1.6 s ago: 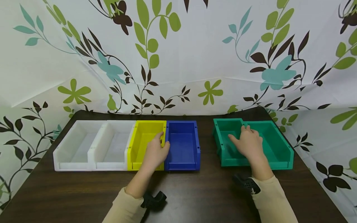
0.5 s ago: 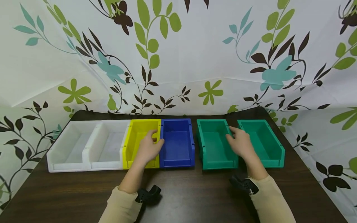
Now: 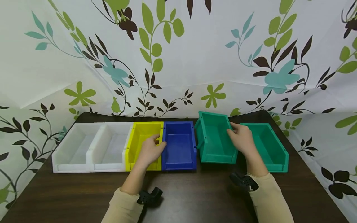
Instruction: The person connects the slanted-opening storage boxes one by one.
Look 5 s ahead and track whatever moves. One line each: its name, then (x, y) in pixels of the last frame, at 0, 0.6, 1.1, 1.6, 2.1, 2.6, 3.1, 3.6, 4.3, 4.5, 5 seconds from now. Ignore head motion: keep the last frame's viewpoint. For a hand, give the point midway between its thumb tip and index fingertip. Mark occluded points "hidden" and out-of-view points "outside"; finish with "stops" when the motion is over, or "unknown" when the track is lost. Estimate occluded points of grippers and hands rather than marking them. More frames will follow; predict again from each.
green plastic storage bin: (215, 138) (215, 139) (213, 139) (213, 140) (212, 141) (211, 143) stops
left hand: (160, 139) (160, 139) (161, 139) (161, 139) (161, 139) (161, 139) (161, 139) (162, 136) (194, 138) (197, 140) (192, 139)
right hand: (230, 126) (229, 126) (210, 129) (197, 134) (195, 136) (195, 138) unknown

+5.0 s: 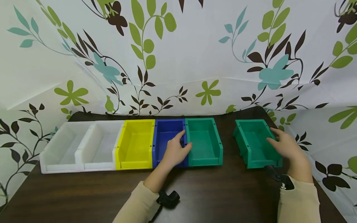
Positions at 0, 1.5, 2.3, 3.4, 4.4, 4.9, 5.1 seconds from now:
green plastic storage bin: (258, 144) (241, 127) (239, 130) (239, 130) (239, 132) stops
right hand: (271, 133) (256, 115) (254, 118) (256, 118) (253, 120) (232, 123) (228, 124)

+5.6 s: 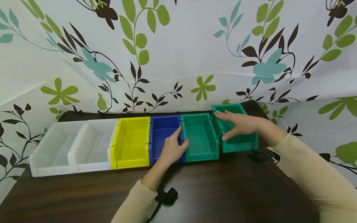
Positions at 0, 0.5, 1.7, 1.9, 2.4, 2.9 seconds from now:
green plastic storage bin: (234, 128) (234, 129) (232, 133) stops
right hand: (218, 126) (217, 128) (216, 132) (215, 133) stops

